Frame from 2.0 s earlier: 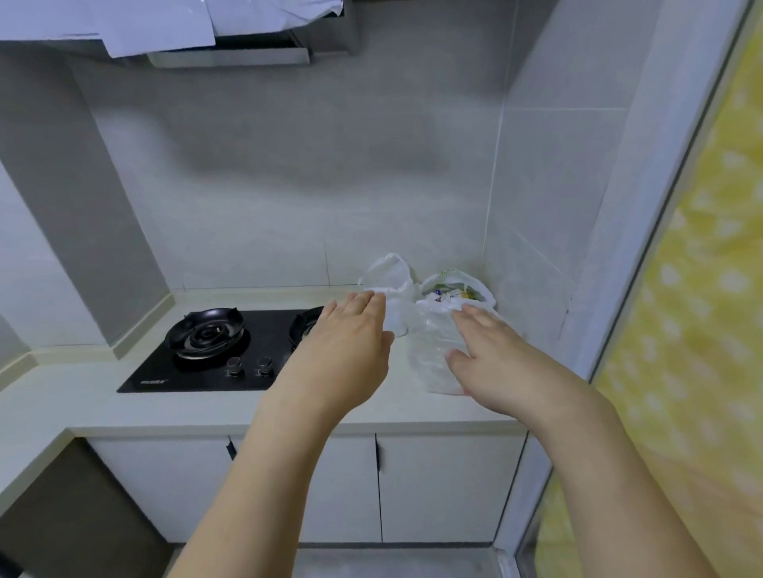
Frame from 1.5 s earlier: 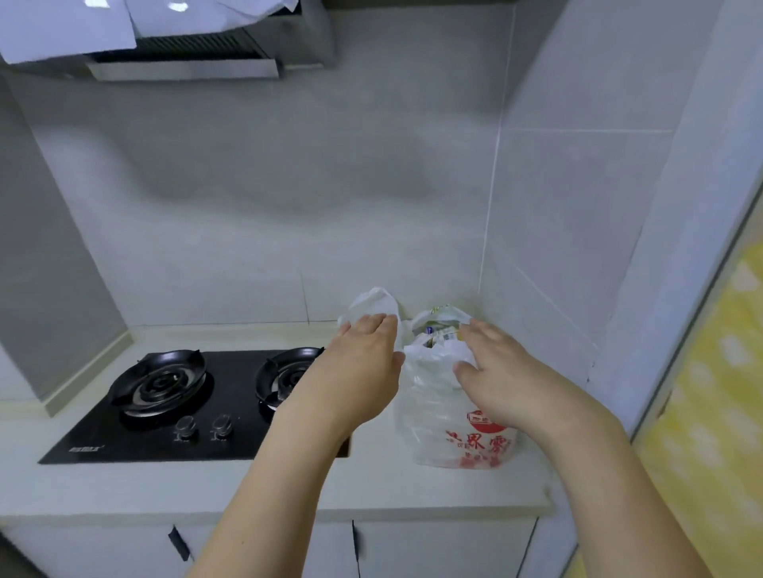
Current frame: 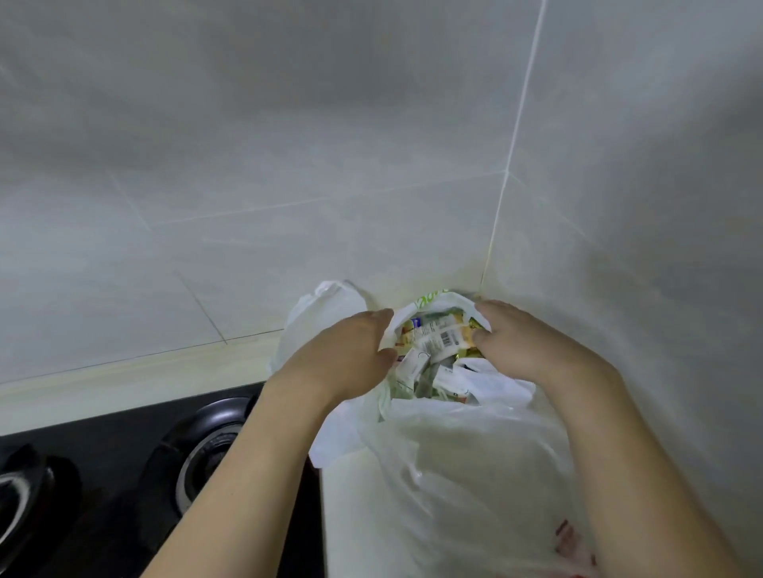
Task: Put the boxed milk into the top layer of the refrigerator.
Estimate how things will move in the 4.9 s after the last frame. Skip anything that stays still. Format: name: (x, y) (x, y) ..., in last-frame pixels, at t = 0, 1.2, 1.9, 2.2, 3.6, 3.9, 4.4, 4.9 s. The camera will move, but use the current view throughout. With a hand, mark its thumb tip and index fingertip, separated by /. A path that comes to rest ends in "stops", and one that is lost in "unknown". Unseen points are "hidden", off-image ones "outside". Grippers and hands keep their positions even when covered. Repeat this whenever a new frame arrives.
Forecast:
white and green milk carton: (411, 367) (419, 372) (404, 365) (405, 366) (138, 331) (18, 385) outside hidden
white and green milk carton: (451, 381) (445, 390) (446, 394) (449, 391) (312, 276) (210, 306) outside hidden
left hand: (392, 344)/(388, 322) (407, 385)/(421, 349) (399, 377)/(397, 345) (403, 379)/(400, 346) (107, 269)/(93, 236) outside outside unknown
right hand: (479, 324)/(477, 313) (455, 393)/(440, 370) (463, 398)/(443, 378) (452, 409)/(446, 375) (303, 214)/(340, 190) (140, 256)/(222, 192) outside unknown

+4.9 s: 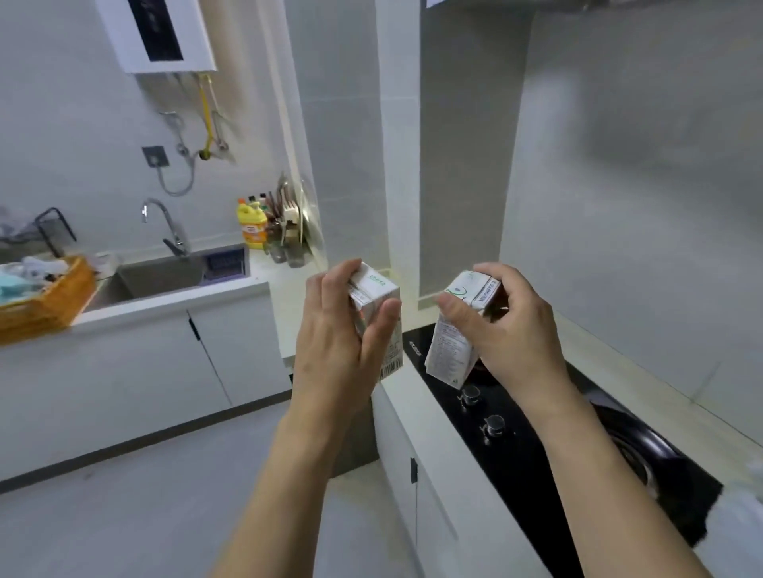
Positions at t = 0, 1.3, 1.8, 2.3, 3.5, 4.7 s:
white and green milk carton: (378, 319) outside hidden hidden hidden hidden
white and green milk carton: (459, 330) outside hidden hidden hidden hidden
left hand: (394, 298)/(359, 259) outside unknown
right hand: (441, 296)/(469, 266) outside unknown

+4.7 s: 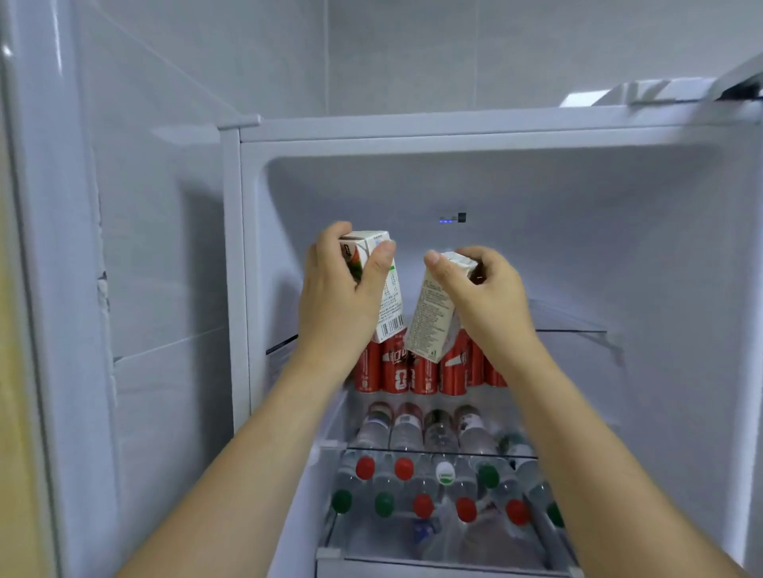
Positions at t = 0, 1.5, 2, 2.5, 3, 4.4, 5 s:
white and green milk carton: (374, 284) (389, 282) (387, 279) (386, 280) (386, 278) (387, 298) (387, 298)
white and green milk carton: (439, 307) (423, 281) (426, 281) (424, 281) (422, 278) (426, 304) (426, 304)
left hand: (384, 243)/(350, 222) (394, 285)/(370, 252) (389, 283)/(370, 249) (395, 281)/(373, 248) (397, 283)/(373, 246) (475, 449)/(445, 380) (580, 522)/(558, 432)
right hand: (433, 254)/(451, 253) (410, 268)/(435, 262) (422, 294)/(424, 289) (417, 293)/(424, 289) (423, 291)/(429, 297) (505, 481)/(542, 417) outside/(695, 507)

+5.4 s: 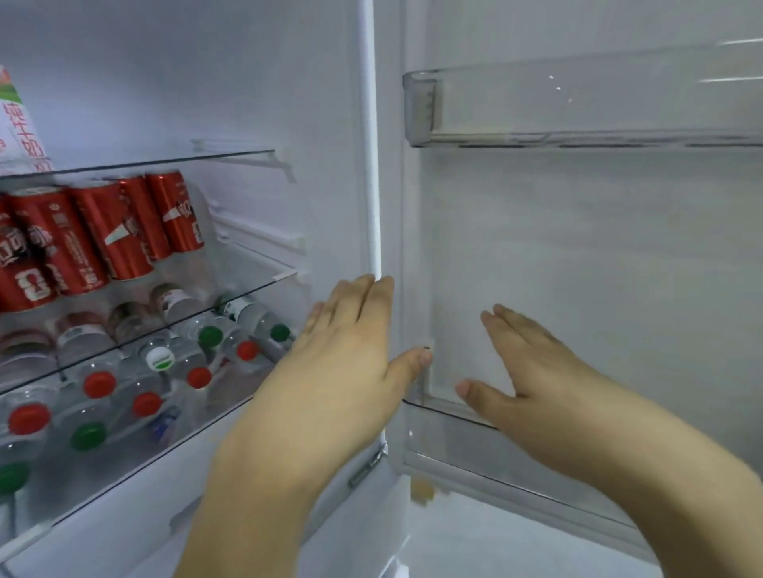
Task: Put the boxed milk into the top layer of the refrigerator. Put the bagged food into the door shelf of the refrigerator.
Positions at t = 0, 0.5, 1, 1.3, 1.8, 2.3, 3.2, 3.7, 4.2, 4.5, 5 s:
left hand: (426, 331)/(390, 251) (668, 377)/(634, 279) outside outside unknown
right hand: (457, 363)/(484, 290) (694, 402)/(747, 326) outside unknown

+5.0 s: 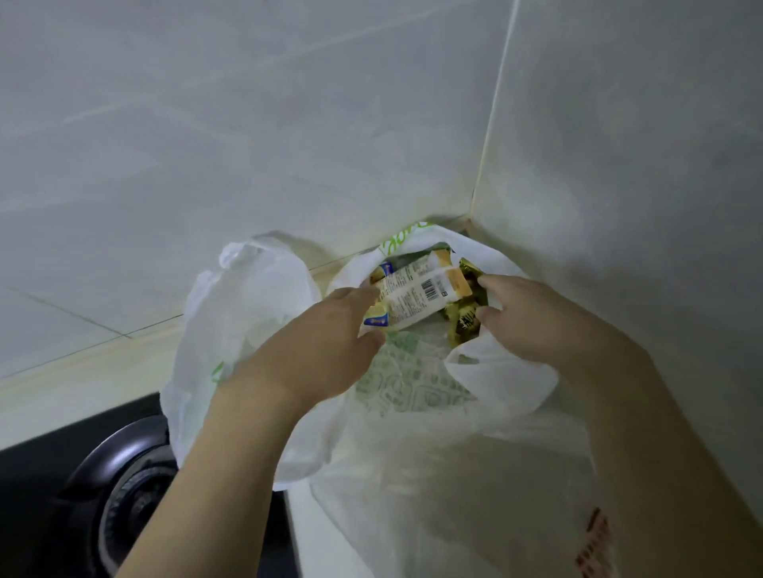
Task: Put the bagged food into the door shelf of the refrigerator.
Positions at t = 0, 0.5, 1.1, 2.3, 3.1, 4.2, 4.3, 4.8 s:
orange and cream coconut snack packet: (417, 291) (417, 291) (419, 286) (378, 303) (347, 312) outside outside hidden
gold foil snack packet: (466, 317) (466, 317) (455, 325) (460, 297) (479, 302) hidden hidden hidden
left hand: (382, 321)/(382, 277) (382, 322)/(379, 298) (401, 307)/(399, 284) (375, 301)/(385, 285) (320, 277)/(331, 263) unknown
right hand: (484, 299)/(475, 286) (451, 278)/(444, 285) (462, 298)/(460, 303) (449, 317)/(464, 326) (505, 270)/(502, 287) outside outside outside

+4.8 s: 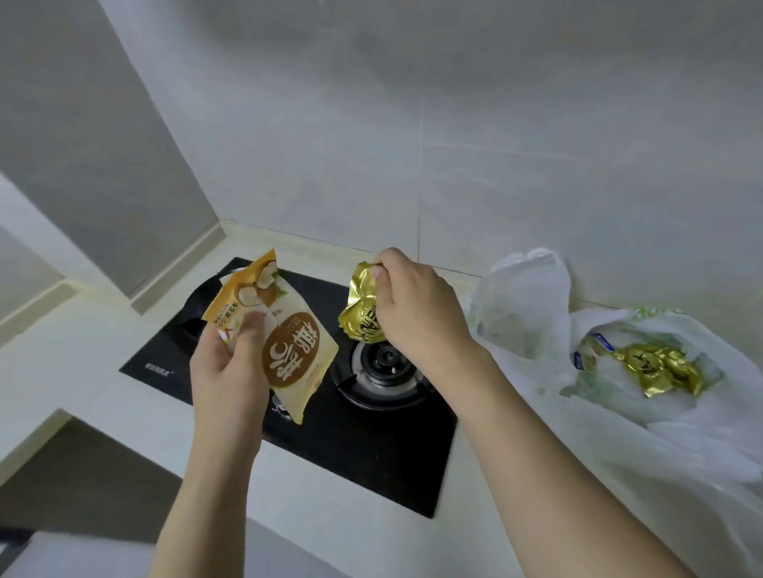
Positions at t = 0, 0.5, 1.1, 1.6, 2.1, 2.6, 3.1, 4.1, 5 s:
orange and cream coconut snack packet: (277, 336) (59, 494) hidden hidden hidden hidden hidden hidden hidden
gold foil snack packet: (362, 305) (177, 408) outside hidden hidden hidden hidden hidden hidden
left hand: (250, 308)/(260, 302) outside/(11, 451) unknown
right hand: (379, 264)/(378, 273) (179, 360)/(187, 365) outside unknown

